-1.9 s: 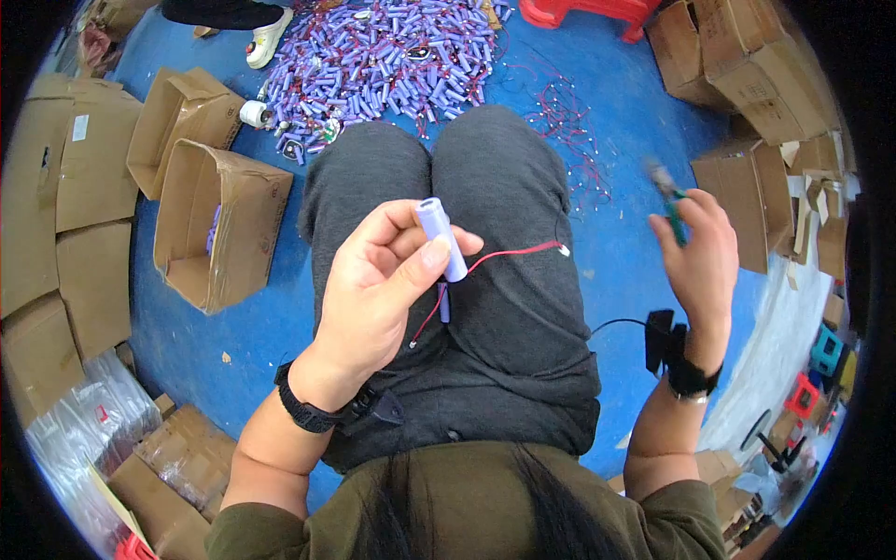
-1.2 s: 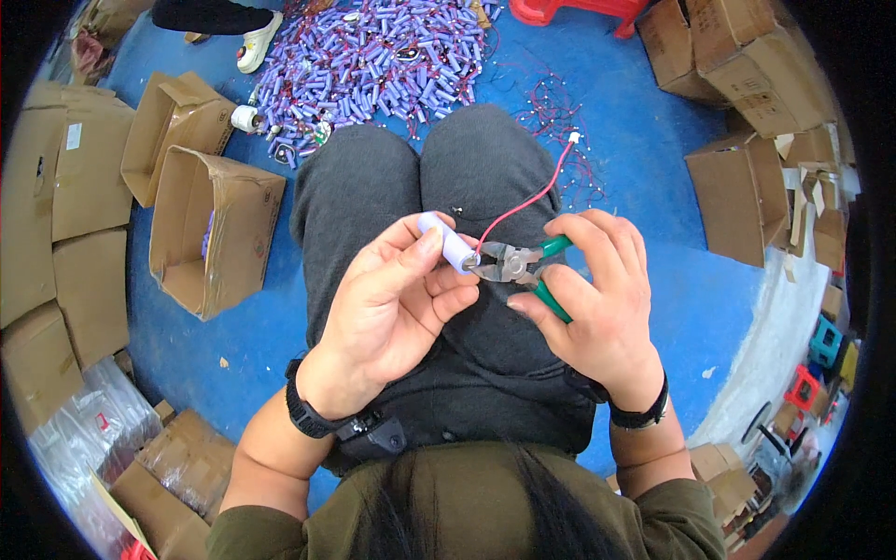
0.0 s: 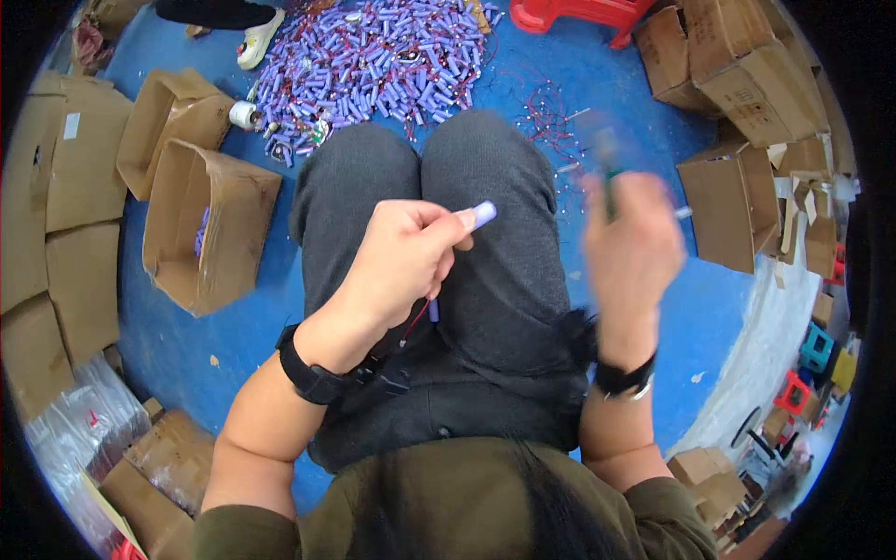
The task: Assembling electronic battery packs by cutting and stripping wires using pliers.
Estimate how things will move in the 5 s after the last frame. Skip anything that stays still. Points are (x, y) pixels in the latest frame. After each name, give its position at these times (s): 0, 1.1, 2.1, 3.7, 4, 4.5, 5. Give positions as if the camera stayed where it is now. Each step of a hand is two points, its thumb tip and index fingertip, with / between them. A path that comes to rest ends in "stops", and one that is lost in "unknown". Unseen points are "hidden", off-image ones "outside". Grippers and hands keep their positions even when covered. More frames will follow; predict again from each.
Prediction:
green-handled cutting pliers: (606, 165) (575, 211) (453, 207) (471, 193) (520, 226) (503, 243) (602, 242)
purple battery cell: (433, 308) hidden hidden (400, 202) (426, 201) (424, 227) hidden
red and black lead with white connector: (414, 322) hidden hidden hidden (451, 267) (468, 316) (489, 160)
left hand: (473, 214)/(472, 247) (423, 305)/(423, 280) (395, 216)/(394, 200) (361, 190)/(373, 160) (425, 226)/(433, 179) (429, 252)/(437, 198) (373, 243)/(388, 218)
right hand: (599, 189)/(612, 204) (564, 233)/(577, 211) (410, 283)/(434, 252) (471, 269)/(496, 224) (514, 277)/(536, 244) (501, 300)/(532, 267) (626, 273)/(573, 296)

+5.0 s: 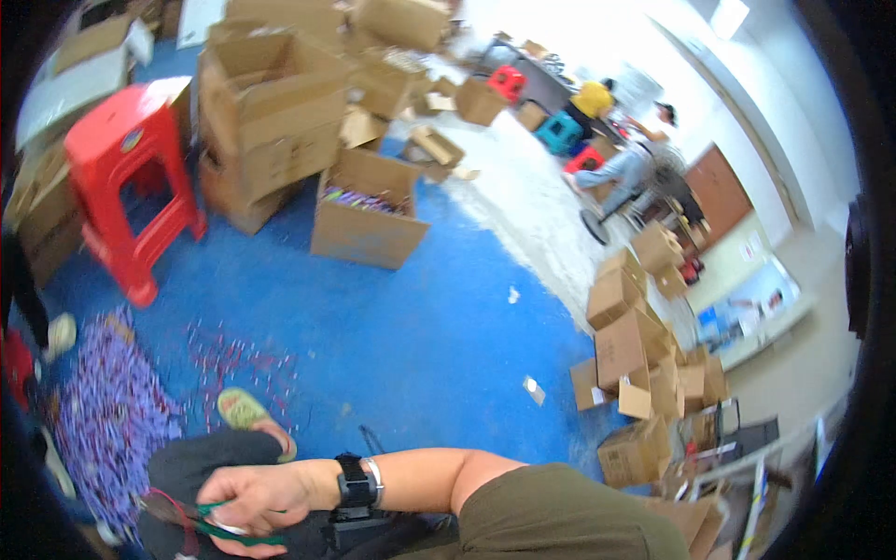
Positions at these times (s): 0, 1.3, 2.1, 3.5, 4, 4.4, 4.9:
green-handled cutting pliers: (203, 521) (197, 521) (206, 511) (162, 483) (198, 489) (214, 534) (224, 523)
purple battery cell: hidden (166, 537) (209, 556) hidden outside (189, 558) (199, 549)
red and black lead with white connector: (171, 504) hidden (161, 532) hidden hidden (122, 529) (136, 483)
left hand: outside (149, 532)/(154, 526) outside/(198, 543) (211, 535)/(231, 544) (166, 544)/(157, 529) outside/(178, 543) (210, 551)/(186, 534)
right hand: (216, 527)/(237, 540) (241, 548)/(231, 522) (236, 534)/(229, 510) (197, 527)/(195, 504) (218, 513)/(213, 481) (252, 558)/(236, 535) (250, 538)/(247, 524)

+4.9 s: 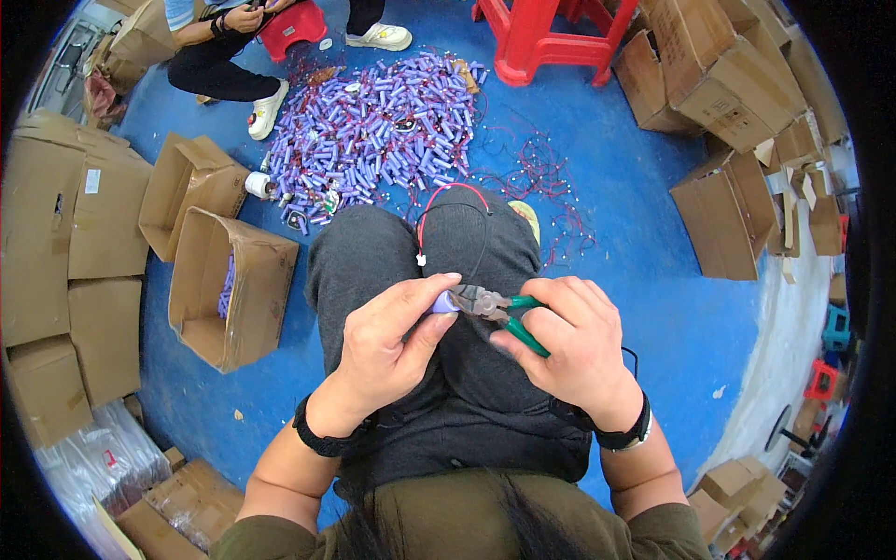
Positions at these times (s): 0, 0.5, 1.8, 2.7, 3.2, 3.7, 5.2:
green-handled cutting pliers: (500, 308) (628, 205) (518, 93) (548, 86) (542, 91) (473, 100) (506, 359)
purple battery cell: (442, 302) (259, 255) hidden hidden hidden hidden hidden
red and black lead with white connector: (455, 188) (576, 97) hidden hidden hidden hidden hidden
bunch of purple batteries with wires: hidden hidden hidden hidden hidden (308, 101) (443, 384)
white and yellow module: hidden hidden hidden hidden hidden (337, 81) (478, 391)
left hand: (450, 314)/(454, 278) (249, 249)/(260, 235) (361, 184)/(353, 181) (365, 189)/(338, 182) (344, 178)/(338, 170) (313, 92)/(310, 82) (410, 419)/(417, 417)
right hand: (502, 342)/(530, 333) (627, 226)/(644, 221) (506, 122)/(516, 116) (521, 88)/(544, 115) (514, 89)/(537, 121) (460, 121)/(474, 123) (509, 394)/(522, 367)

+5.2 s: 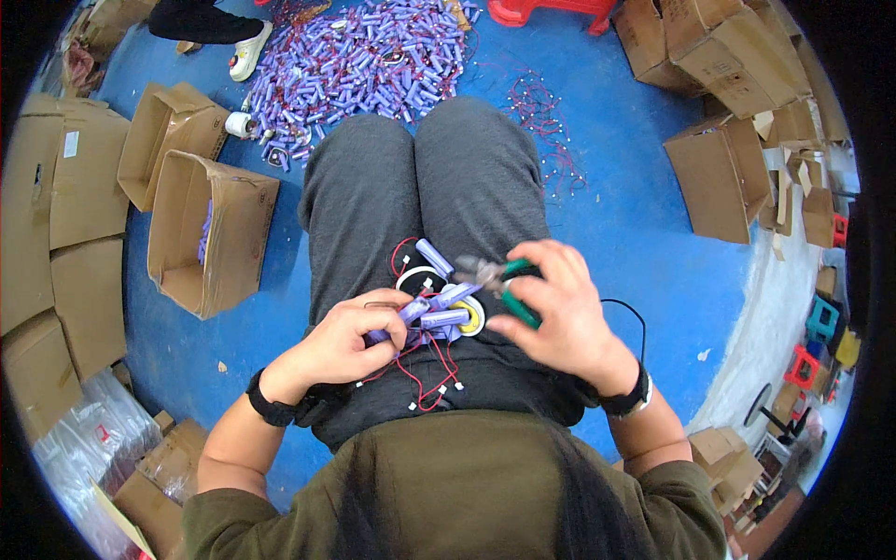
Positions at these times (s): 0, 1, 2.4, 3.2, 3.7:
green-handled cutting pliers: (497, 280) (667, 220) (611, 199) (457, 235) (480, 174)
white and yellow module: (466, 316) (647, 191) (586, 225) stops
purple battery cell: (392, 323) (382, 356) stops
left hand: (391, 349)/(400, 347) (384, 339)/(391, 319) (416, 285)/(416, 277) (425, 326)/(419, 295) (412, 275)/(416, 264)
right hand: (500, 320)/(514, 289) (668, 205)/(665, 198) (620, 198)/(600, 191) (443, 285)/(461, 252) (460, 233)/(495, 194)

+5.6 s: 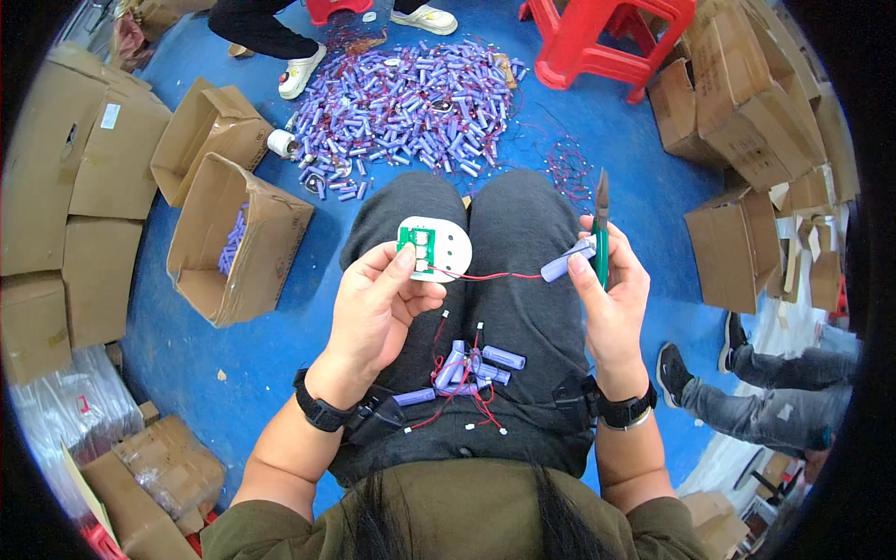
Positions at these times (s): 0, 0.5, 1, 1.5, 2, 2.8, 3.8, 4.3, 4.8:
green-handled cutting pliers: (601, 231) (593, 227) (593, 225) (606, 231) (503, 220) hidden (609, 300) stops
white module with green circuit board: (433, 249) (428, 247) (431, 243) (459, 232) (494, 243) (661, 251) (664, 221) stops
purple battery with red lead: (566, 260) (557, 258) (557, 255) (537, 255) (611, 246) (645, 242) stops
left hand: (401, 249)/(422, 249) (391, 247)/(411, 244) (393, 242)/(411, 240) (424, 230)/(440, 233) (435, 253)/(435, 228) (374, 214)/(377, 216) unknown
right hand: (569, 259)/(577, 252) (559, 259)/(567, 252) (557, 257)/(568, 250) (577, 253)/(589, 238) (491, 282)/(513, 251) (659, 247)/(656, 256) (601, 309)/(608, 312) stops

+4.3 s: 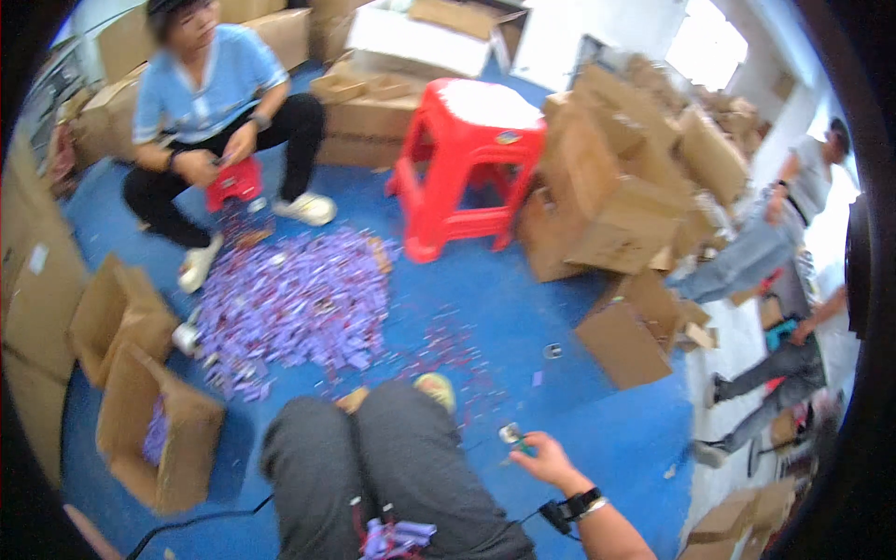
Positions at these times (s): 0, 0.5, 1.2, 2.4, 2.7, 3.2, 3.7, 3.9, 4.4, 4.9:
green-handled cutting pliers: (522, 444) (523, 443) (509, 447) (417, 493) (417, 501) (432, 526) (521, 421) (449, 507) (409, 508) (444, 473)
bunch of purple batteries with wires: (392, 538) (392, 538) (387, 517) (370, 513) stops
purple battery cell: outside outside outside (374, 505) (378, 509) (380, 524) (323, 475) (334, 480) (360, 501) (331, 497)
right hand: (512, 457)/(522, 448) (514, 458)/(521, 452) (501, 469)/(505, 456) (433, 506)/(435, 493) (434, 516)/(437, 500) (438, 541)/(448, 530) (517, 450)/(532, 439) (458, 526)/(472, 506) (412, 537)/(424, 517) (439, 494)/(459, 483)

